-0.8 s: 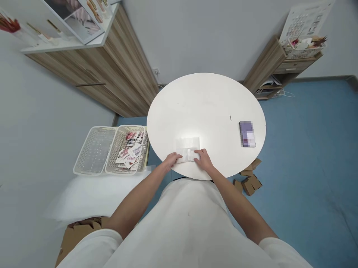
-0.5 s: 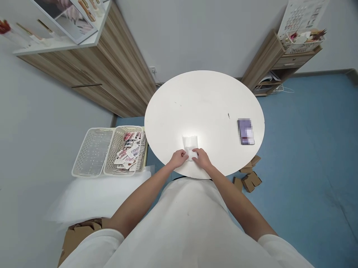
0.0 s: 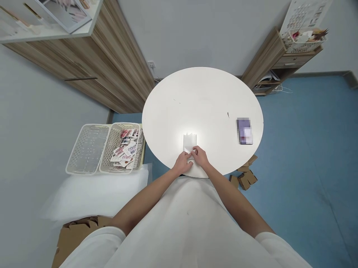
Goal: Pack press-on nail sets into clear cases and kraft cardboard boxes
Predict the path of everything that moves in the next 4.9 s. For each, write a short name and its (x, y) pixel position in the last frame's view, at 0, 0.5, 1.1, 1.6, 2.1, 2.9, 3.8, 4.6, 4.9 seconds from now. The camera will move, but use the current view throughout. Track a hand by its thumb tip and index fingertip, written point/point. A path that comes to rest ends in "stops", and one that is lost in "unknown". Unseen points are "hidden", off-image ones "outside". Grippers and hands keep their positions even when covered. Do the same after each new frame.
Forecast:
white foam-wrapped nail case: (190, 144) (190, 144) (192, 150) (192, 151) (193, 149) (157, 135) (154, 133) stops
left hand: (190, 162)/(193, 158) (190, 156)/(192, 150) (190, 156)/(192, 153) (188, 154)/(188, 148) (188, 152)/(184, 149) (155, 147)/(152, 139) (159, 157)/(150, 148) (114, 236)/(109, 229) (117, 253)/(104, 252)
right hand: (194, 153)/(192, 150) (195, 155)/(193, 148) (192, 163)/(190, 156) (194, 147)/(193, 148) (196, 158)/(195, 152) (160, 143)/(161, 138) (161, 157)/(160, 143) (125, 215)/(121, 214) (111, 243)/(107, 231)

